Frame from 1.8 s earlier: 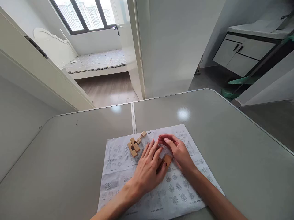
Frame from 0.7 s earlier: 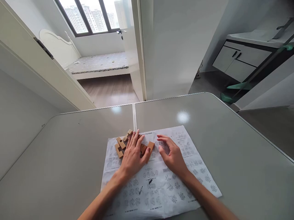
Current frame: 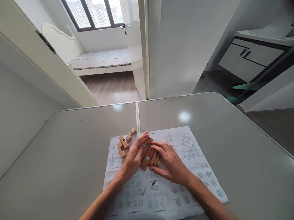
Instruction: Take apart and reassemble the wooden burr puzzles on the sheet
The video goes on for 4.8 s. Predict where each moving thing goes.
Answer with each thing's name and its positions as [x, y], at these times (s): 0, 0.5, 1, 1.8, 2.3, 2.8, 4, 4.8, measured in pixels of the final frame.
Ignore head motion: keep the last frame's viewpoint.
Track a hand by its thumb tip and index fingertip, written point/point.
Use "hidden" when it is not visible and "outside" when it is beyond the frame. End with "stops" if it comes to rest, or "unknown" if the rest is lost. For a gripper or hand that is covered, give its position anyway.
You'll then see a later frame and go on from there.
flat slotted wooden piece marked 2: [155, 159] [159, 153] [164, 147] [163, 146] [162, 147] [159, 148] [157, 150] [156, 150]
flat notched wooden piece marked 1: [147, 147] [149, 145] [147, 146] [149, 148] [150, 149] [150, 152] stops
left hand: [142, 146]/[150, 136] [146, 148]/[150, 140] [148, 149]/[147, 142] [149, 148]/[150, 148] [150, 150]/[154, 147] [150, 150]/[151, 151] stops
right hand: [152, 167]/[149, 148] [156, 158]/[154, 141] [158, 151]/[164, 136] [158, 151]/[164, 137] [157, 155]/[162, 139] [157, 160]/[160, 139] [156, 163]/[157, 142] [155, 164]/[157, 142]

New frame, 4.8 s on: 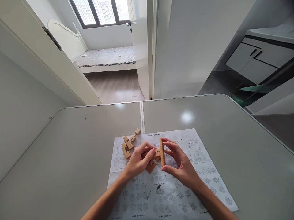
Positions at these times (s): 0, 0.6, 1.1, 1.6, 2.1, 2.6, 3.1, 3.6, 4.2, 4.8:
flat slotted wooden piece marked 2: [162, 152] [163, 152] [161, 154] [161, 154] [161, 155] [159, 156] [158, 157] [162, 153] [155, 158] [158, 156]
flat notched wooden piece marked 1: [155, 153] [156, 153] [155, 154] [155, 155] [155, 155] [156, 156] [156, 157] [158, 153] [162, 158] [161, 156]
left hand: [156, 149]/[156, 152] [155, 149]/[156, 152] [155, 149]/[155, 155] [155, 148]/[155, 154] [155, 149]/[154, 155] [153, 147]/[155, 151] [151, 146]/[154, 148] [151, 144]/[152, 146] [153, 147]/[154, 148] [153, 147]/[154, 147]
right hand: [161, 166]/[163, 144] [160, 166]/[162, 144] [160, 169]/[161, 146] [159, 169]/[161, 147] [159, 170]/[161, 147] [157, 173]/[159, 149] [158, 173]/[159, 149] [161, 168]/[164, 146] [152, 173]/[158, 148] [155, 171]/[160, 147]

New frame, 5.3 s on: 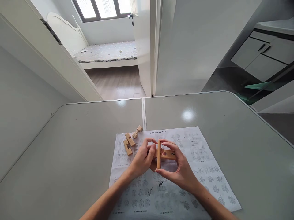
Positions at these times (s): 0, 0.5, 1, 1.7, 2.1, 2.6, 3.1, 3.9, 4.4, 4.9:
flat slotted wooden piece marked 2: [159, 155] [159, 154] [156, 144] [157, 142] [158, 144] [154, 147] [153, 153] [150, 154] [149, 157] [149, 158]
flat notched wooden piece marked 1: [164, 155] [163, 153] [160, 140] [161, 137] [163, 140] [161, 148] [158, 158] [153, 156] [150, 158] [147, 159]
flat wooden piece with side notch: [153, 166] [153, 166] [153, 166] [158, 159] [158, 159] [158, 159] [164, 151] [164, 154] [164, 156] [165, 157]
left hand: [156, 145]/[157, 145] [155, 144]/[156, 144] [152, 140]/[151, 140] [154, 141]/[152, 140] [154, 141]/[154, 141] [151, 139]/[153, 143] [157, 143]/[156, 152] [156, 148]/[156, 154] [156, 156]/[155, 156] [156, 158]/[153, 157]
right hand: [156, 168]/[161, 145] [156, 168]/[162, 143] [155, 167]/[160, 144] [156, 166]/[156, 145] [157, 163]/[160, 147] [158, 162]/[160, 144] [160, 163]/[164, 142] [163, 165]/[166, 144] [163, 172]/[167, 146] [165, 176]/[167, 147]

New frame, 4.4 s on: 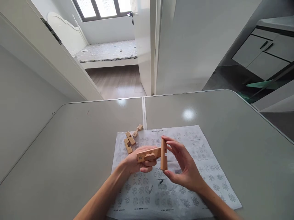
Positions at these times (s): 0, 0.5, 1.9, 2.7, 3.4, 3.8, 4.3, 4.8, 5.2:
flat wooden piece with side notch: [164, 154] [164, 155] [164, 158] [163, 156] [164, 157] [164, 158] [164, 158] [160, 152] [158, 155]
right hand: [163, 170]/[167, 145] [165, 174]/[167, 146] [166, 176]/[165, 147] [162, 174]/[165, 147] [162, 174]/[167, 146] [163, 174]/[166, 147] [165, 176]/[166, 149] [171, 165]/[166, 147] [170, 173]/[166, 150]

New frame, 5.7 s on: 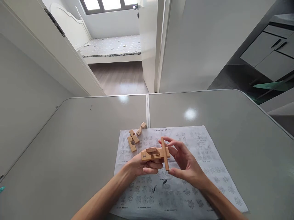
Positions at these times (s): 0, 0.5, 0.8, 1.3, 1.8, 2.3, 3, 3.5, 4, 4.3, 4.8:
flat slotted wooden piece marked 2: [155, 155] [155, 154] [157, 156] [157, 156] [159, 158] [160, 160] [161, 161] [162, 162] [166, 157] [178, 143] [193, 132]
flat notched wooden piece marked 1: [152, 151] [152, 150] [153, 152] [155, 152] [156, 155] [157, 156] [159, 158] [160, 161] [166, 154] [179, 138] [194, 127]
flat wooden piece with side notch: [165, 154] [165, 154] [163, 157] [164, 156] [163, 159] [163, 160] [161, 162] [161, 164] [166, 159] [178, 146] [192, 133]
left hand: [162, 157]/[157, 155] [163, 158]/[161, 157] [164, 156]/[158, 157] [164, 156]/[159, 157] [164, 154]/[163, 157] [166, 159]/[157, 159] [168, 158]/[161, 160] [167, 159]/[164, 158] unknown
right hand: [167, 172]/[169, 148] [167, 171]/[168, 147] [166, 173]/[165, 148] [164, 175]/[166, 149] [162, 177]/[164, 150] [162, 179]/[165, 150] [159, 181]/[162, 152] [160, 185]/[165, 155] [165, 178]/[169, 151] [176, 155]/[182, 138] [187, 135]/[197, 128]

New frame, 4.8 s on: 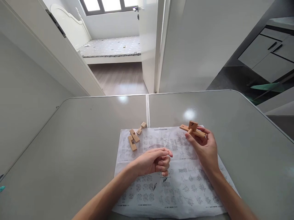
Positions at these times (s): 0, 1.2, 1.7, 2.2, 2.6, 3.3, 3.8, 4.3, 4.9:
flat notched wooden piece marked 1: [193, 126] [200, 126] stops
left hand: [171, 154]/[171, 157] [171, 155]/[171, 159] [171, 155]/[171, 159] [171, 155]/[171, 159] [171, 154]/[171, 158] [171, 154]/[171, 159] [175, 162]/[175, 162] [148, 132]/[150, 133] [144, 140]/[144, 135]
right hand: [187, 134]/[196, 128] [194, 130]/[201, 129] [192, 132]/[200, 127] [191, 132]/[200, 127] [190, 131]/[200, 127] [187, 141]/[186, 139] [171, 149]/[171, 154] stops

